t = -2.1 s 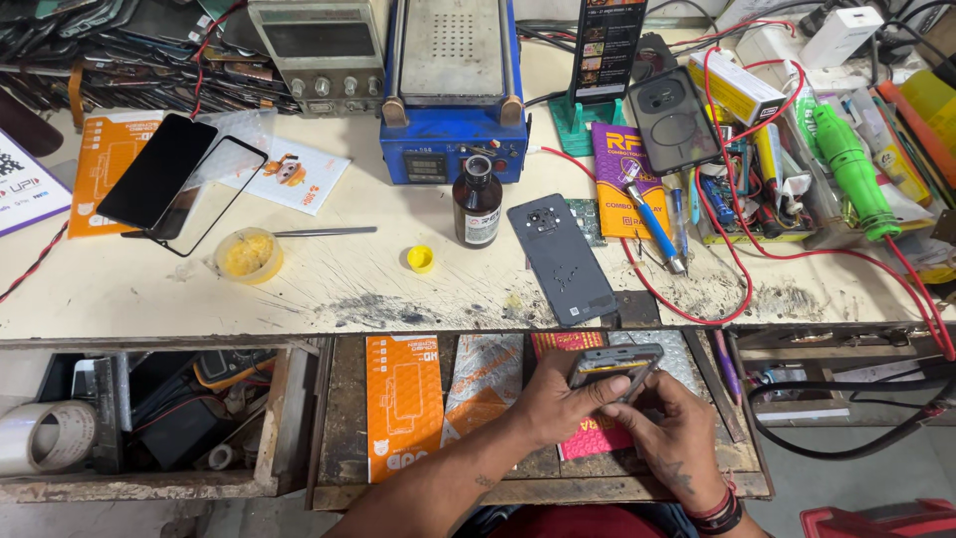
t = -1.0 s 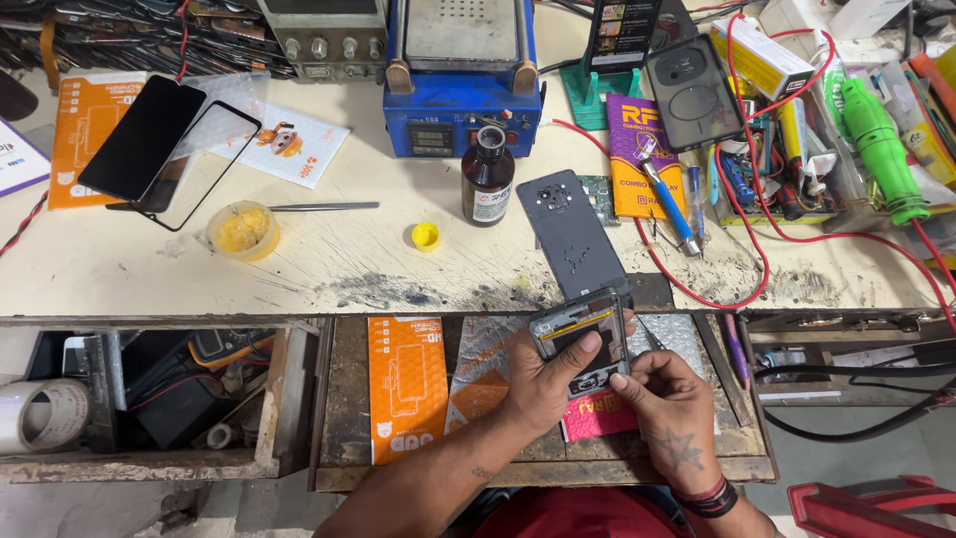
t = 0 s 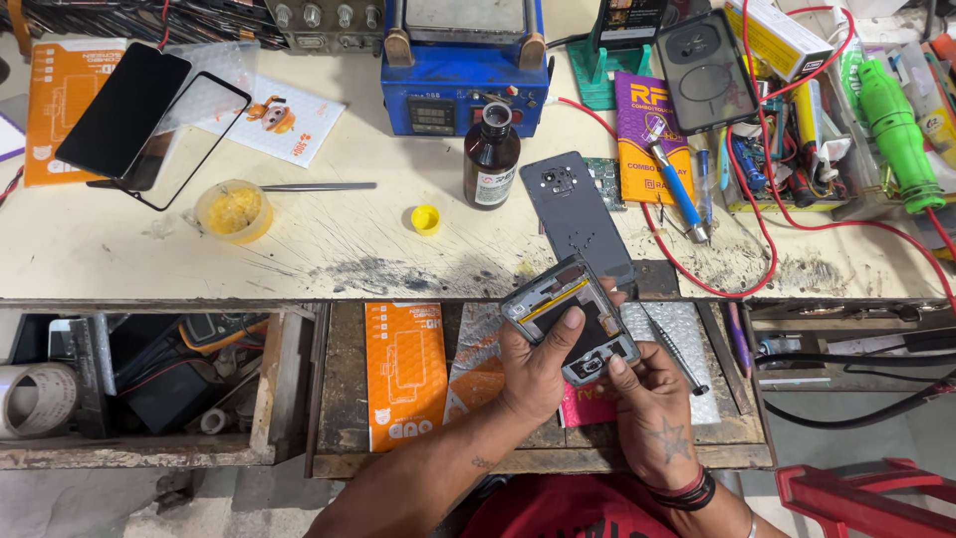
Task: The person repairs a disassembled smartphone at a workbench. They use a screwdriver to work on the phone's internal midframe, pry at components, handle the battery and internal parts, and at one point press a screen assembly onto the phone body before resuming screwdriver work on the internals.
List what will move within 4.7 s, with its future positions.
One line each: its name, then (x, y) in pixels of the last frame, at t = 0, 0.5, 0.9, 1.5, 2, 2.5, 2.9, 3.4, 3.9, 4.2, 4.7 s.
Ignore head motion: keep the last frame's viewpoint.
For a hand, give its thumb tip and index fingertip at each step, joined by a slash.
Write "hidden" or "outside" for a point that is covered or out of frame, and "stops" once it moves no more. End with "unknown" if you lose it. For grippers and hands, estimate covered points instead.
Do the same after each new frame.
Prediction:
smartphone with exposed internals: (571, 321) (562, 322) (553, 328) (643, 331) (650, 370) (653, 365) (655, 354) (650, 352) (647, 351) (644, 350) (637, 345)
left hand: (577, 312)/(589, 280) (565, 310)/(574, 277) (553, 314)/(557, 277) (520, 322)/(632, 289) (615, 357)/(672, 361) (616, 347)/(667, 351) (614, 340)/(668, 342) (604, 331)/(669, 340) (599, 334)/(659, 338) (595, 334)/(652, 335) (585, 327)/(643, 330)
right hand: (617, 362)/(618, 354) (598, 366)/(597, 356) (596, 367)/(586, 362) (696, 352)/(697, 347) (728, 345)/(735, 326) (720, 345)/(739, 325) (715, 331)/(737, 315) (700, 327)/(716, 317) (681, 337)/(699, 328) (678, 340)/(696, 334) (653, 358)/(674, 349)

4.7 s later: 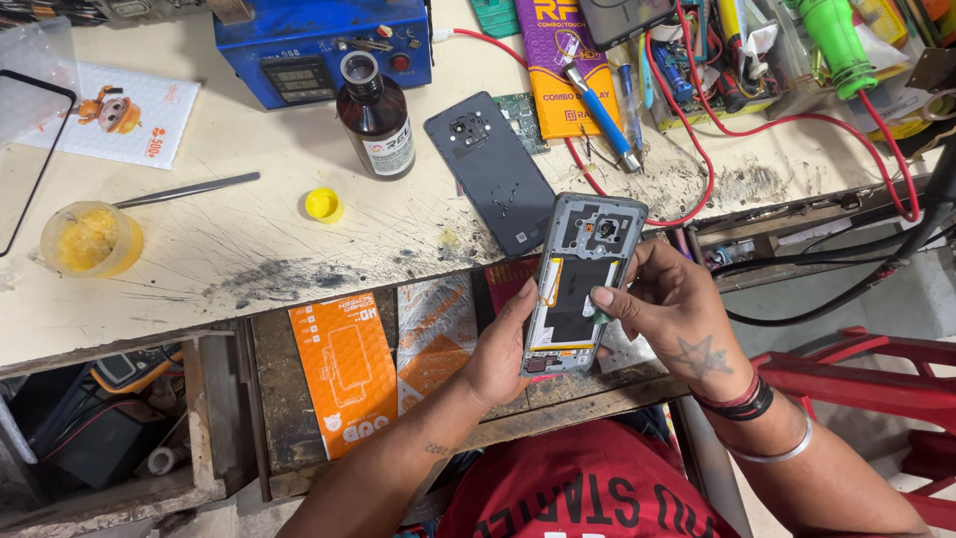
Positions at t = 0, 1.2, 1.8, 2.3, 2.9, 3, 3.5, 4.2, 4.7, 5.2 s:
smartphone with exposed internals: (583, 287) (579, 284) (566, 280) (550, 270) (550, 270) (544, 267) (536, 266) (523, 262) (509, 259) (505, 259)
left hand: (527, 279)/(587, 269) (521, 279)/(575, 264) (508, 276)/(571, 266) (492, 273)/(565, 260) (482, 271)/(556, 249) (478, 274)/(550, 245) (470, 276)/(539, 243) (465, 282)/(517, 230) (453, 287)/(503, 226) (450, 289)/(504, 232)
right hand: (600, 297)/(620, 282) (594, 307)/(607, 298) (578, 327)/(596, 314) (573, 337)/(586, 308) (568, 340)/(580, 319) (569, 345)/(584, 319) (565, 345)/(581, 324) (560, 333)/(572, 317) (557, 325)/(570, 317) (557, 323)/(568, 315)

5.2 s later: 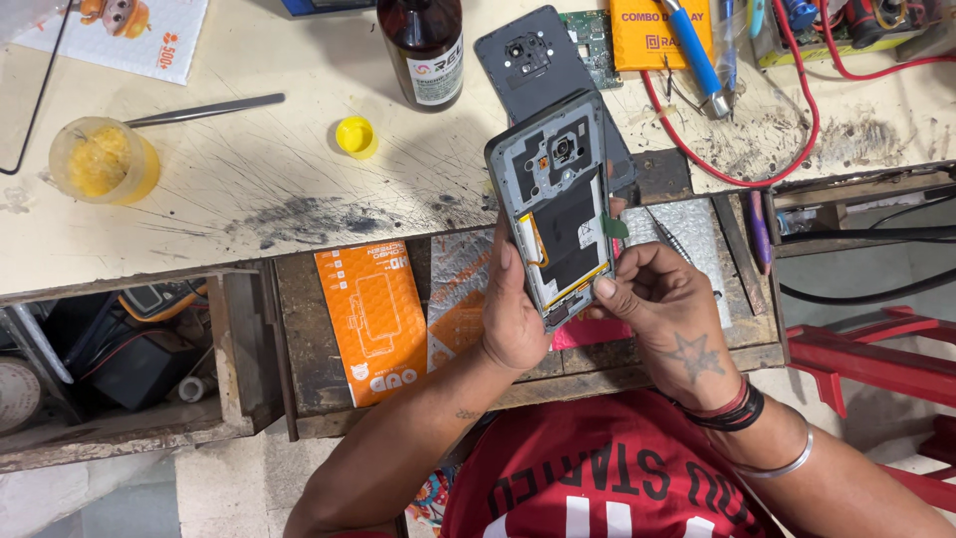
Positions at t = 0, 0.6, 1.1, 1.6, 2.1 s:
smartphone with exposed internals: (556, 212) (513, 204) (508, 304) stops
slim silver precision screwdriver: (681, 253) (684, 255) (689, 288) (667, 298) (656, 269)
left hand: (496, 243)/(559, 180) (457, 224)/(541, 167) (520, 360)/(481, 239) (506, 362)/(459, 258) (476, 367)/(443, 272)
right hand: (604, 286)/(616, 278) (668, 278)/(690, 258) (683, 307)/(691, 283) (669, 322)/(662, 296) (652, 290)/(643, 270)

